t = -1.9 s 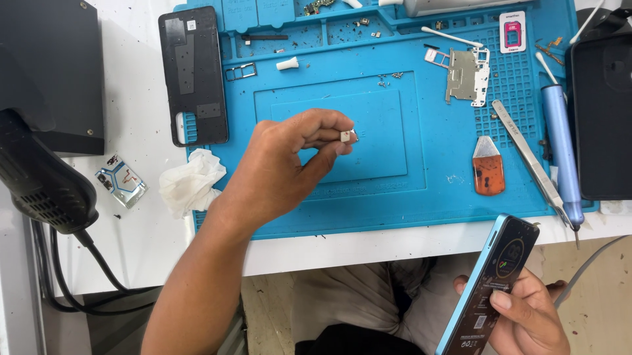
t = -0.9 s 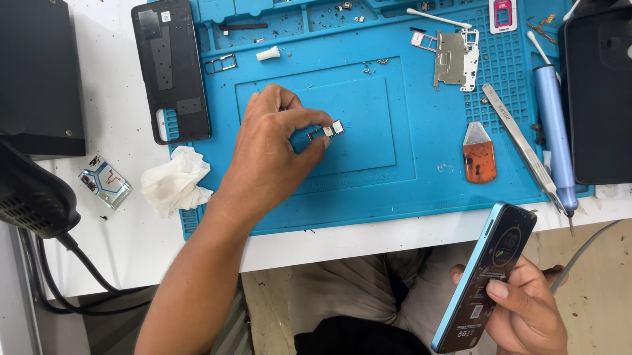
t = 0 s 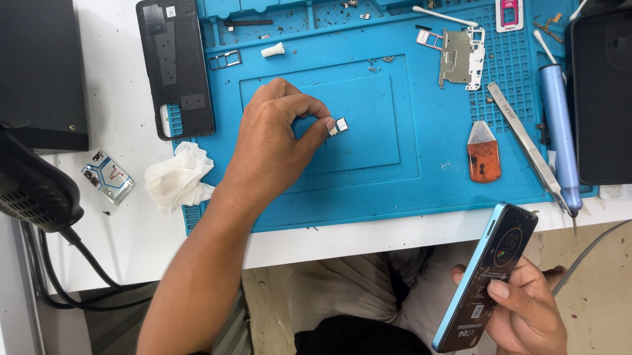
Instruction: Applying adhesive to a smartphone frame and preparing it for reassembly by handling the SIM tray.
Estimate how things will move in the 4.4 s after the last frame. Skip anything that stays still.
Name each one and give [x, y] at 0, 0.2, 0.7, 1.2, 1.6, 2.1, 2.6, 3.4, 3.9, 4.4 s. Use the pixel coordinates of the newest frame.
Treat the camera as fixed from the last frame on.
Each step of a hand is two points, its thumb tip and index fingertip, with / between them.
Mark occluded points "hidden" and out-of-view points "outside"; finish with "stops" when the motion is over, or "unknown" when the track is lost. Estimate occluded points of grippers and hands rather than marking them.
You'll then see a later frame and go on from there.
left hand: [331, 122]/[332, 119] [333, 123]/[331, 120] [333, 123]/[329, 122] [332, 124]/[329, 121] [330, 123]/[327, 121] [328, 122]/[329, 120] [329, 126]/[328, 119] [327, 142]/[325, 123] [330, 138]/[325, 126] [333, 137]/[326, 127]

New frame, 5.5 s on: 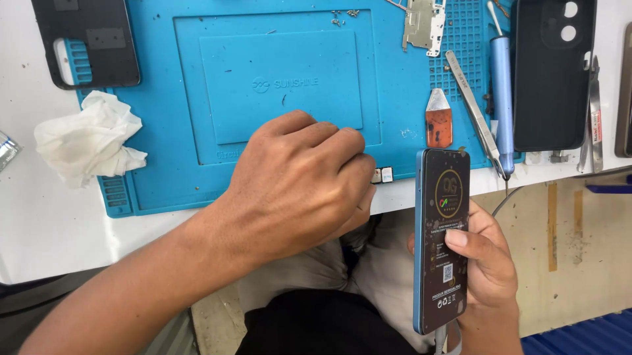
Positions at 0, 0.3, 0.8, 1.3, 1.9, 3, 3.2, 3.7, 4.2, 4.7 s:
blue smartphone: [441, 240] [435, 240] [436, 236] [444, 242] [461, 258] [463, 264] stops
SIM tray holding a white card: [379, 176] [386, 184] [343, 155] [333, 168] hidden [330, 169] stops
small cream SIM card: [376, 176] [367, 174] [352, 171] [352, 171] [352, 171] [352, 171] [352, 171] [352, 171] [352, 171] [342, 179]
left hand: [357, 160]/[334, 189] [351, 176]/[340, 201] [305, 151]/[303, 179] [301, 159]/[295, 190] [349, 149]/[343, 180] [323, 151]/[295, 179] [323, 148]/[298, 176] [308, 144]/[296, 183] [325, 158]/[316, 161] [328, 162]/[317, 164]
right hand: [452, 233]/[433, 208] [444, 232]/[429, 211] [446, 229]/[430, 206] [454, 237]/[438, 214] [474, 255]/[456, 230] [475, 261]/[456, 233] stops

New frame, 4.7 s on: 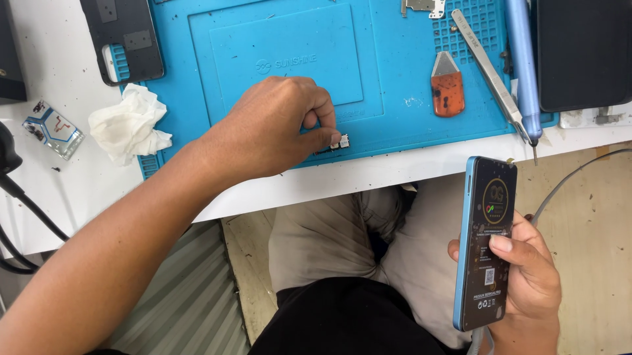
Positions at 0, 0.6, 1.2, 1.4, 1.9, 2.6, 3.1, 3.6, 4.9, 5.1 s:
blue smartphone: [485, 243] [488, 244] [484, 243] [481, 242] [478, 241] [479, 241] [479, 242] [480, 240] [470, 235] [470, 235]
left hand: [337, 138]/[326, 141] [338, 138]/[324, 141] [339, 138]/[325, 142] [340, 137]/[325, 139] [339, 137]/[323, 137] [335, 140]/[327, 140] [335, 140]/[328, 142] [332, 144]/[328, 140] [329, 142]/[304, 151] [325, 134]/[298, 145]
right hand: [498, 239]/[479, 211] [500, 241]/[481, 209] [495, 239]/[477, 211] [493, 238]/[476, 209] [491, 237]/[471, 206] [491, 237]/[473, 206] [491, 236]/[472, 206] [492, 236]/[472, 205] [481, 230]/[464, 208] [482, 230]/[464, 208]

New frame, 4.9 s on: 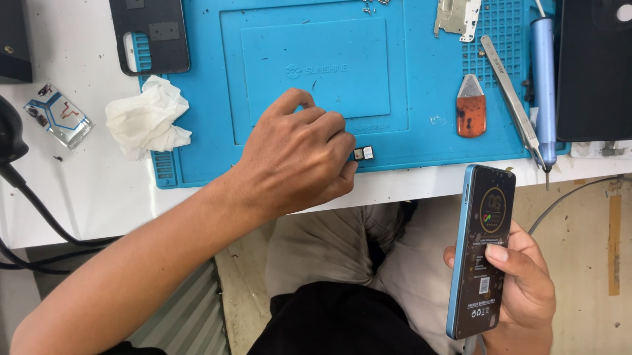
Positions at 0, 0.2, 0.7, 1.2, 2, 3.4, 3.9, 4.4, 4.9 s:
SIM tray holding a white card: [359, 154] [358, 148] [336, 95] stops
small cream SIM card: [358, 154] [358, 154] [358, 154] [358, 154] [361, 153] [337, 96] stops
left hand: [352, 151]/[326, 158] [349, 143]/[321, 152] [331, 97]/[315, 97] [357, 151]/[345, 154] [350, 144]/[329, 159] [335, 92]/[323, 92] [341, 95]/[329, 82] [338, 92]/[329, 83] [335, 83]/[319, 92]

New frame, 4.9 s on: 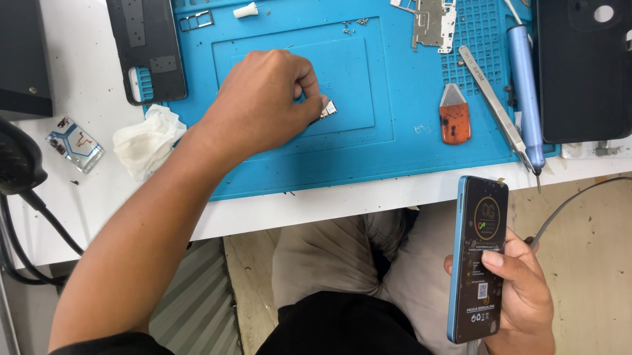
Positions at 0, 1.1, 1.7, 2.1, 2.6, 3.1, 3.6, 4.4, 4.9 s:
left hand: [322, 101]/[308, 110] [325, 109]/[309, 105] [324, 108]/[310, 103] [307, 106]/[310, 104] [312, 122]/[304, 109] [311, 117]/[296, 114] [314, 117]/[297, 126] [306, 107]/[323, 112] [317, 112]/[322, 109]

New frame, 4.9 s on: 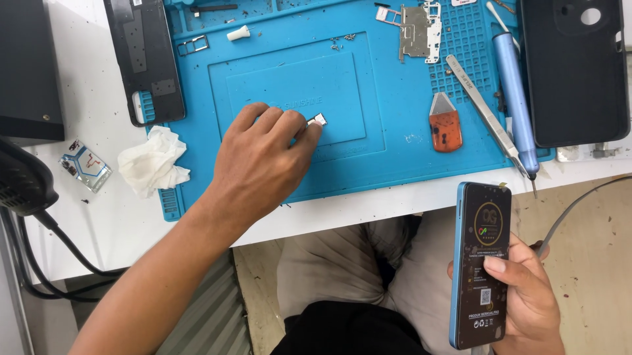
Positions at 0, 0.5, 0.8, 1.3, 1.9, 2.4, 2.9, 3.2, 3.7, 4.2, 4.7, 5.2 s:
SIM tray holding a white card: [315, 121] [315, 121] [315, 121] [315, 121] [315, 121] [315, 121] [309, 131] [309, 131] [309, 130] [306, 115] [306, 110] [312, 105]
left hand: [310, 127]/[314, 124] [310, 140]/[313, 128] [304, 140]/[312, 124] [290, 145]/[308, 125] [287, 146]/[305, 123] [302, 141]/[288, 133] [302, 137]/[283, 139] [303, 135]/[285, 130] [304, 136]/[283, 130] [302, 123]/[278, 117] [312, 124]/[286, 122] [310, 122]/[300, 131]

